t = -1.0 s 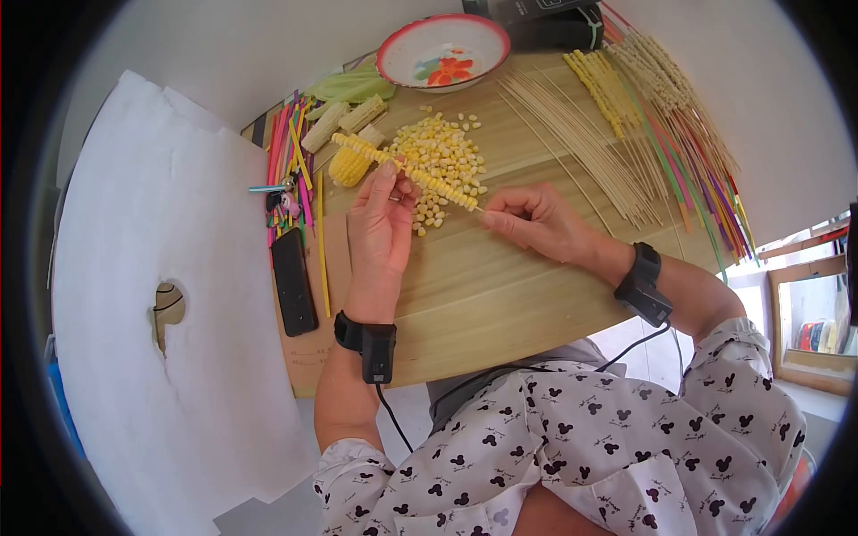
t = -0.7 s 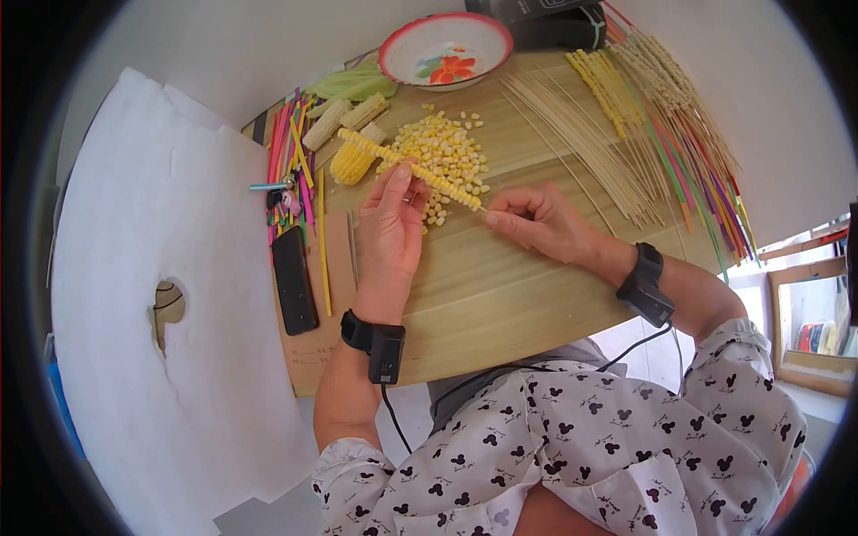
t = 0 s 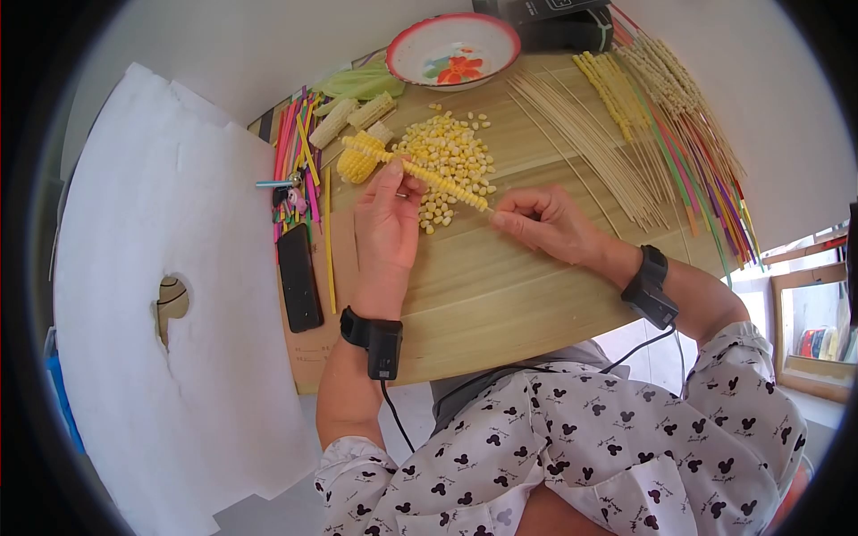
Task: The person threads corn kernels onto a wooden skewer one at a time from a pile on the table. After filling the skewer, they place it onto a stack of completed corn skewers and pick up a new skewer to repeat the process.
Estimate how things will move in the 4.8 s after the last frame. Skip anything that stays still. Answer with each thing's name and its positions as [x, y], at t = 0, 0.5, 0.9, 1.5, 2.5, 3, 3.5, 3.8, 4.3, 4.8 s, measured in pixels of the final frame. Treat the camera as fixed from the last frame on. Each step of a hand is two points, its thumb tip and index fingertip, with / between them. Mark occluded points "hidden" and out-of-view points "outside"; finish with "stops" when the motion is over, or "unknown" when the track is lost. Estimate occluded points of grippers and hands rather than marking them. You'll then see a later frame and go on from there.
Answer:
wooden skewer threaded with corn kernels: [417, 170] [416, 175] [416, 172] [412, 177] [414, 181] [416, 184] [416, 183] [413, 186] [422, 185] [434, 159]
left hand: [389, 167]/[400, 158] [371, 163]/[384, 152] [384, 165]/[391, 155] [355, 161]/[366, 157] [364, 163]/[373, 150] [338, 160]/[351, 151] [334, 161]/[349, 148] [328, 162]/[341, 151] [344, 160]/[357, 150] [401, 202]/[400, 197]

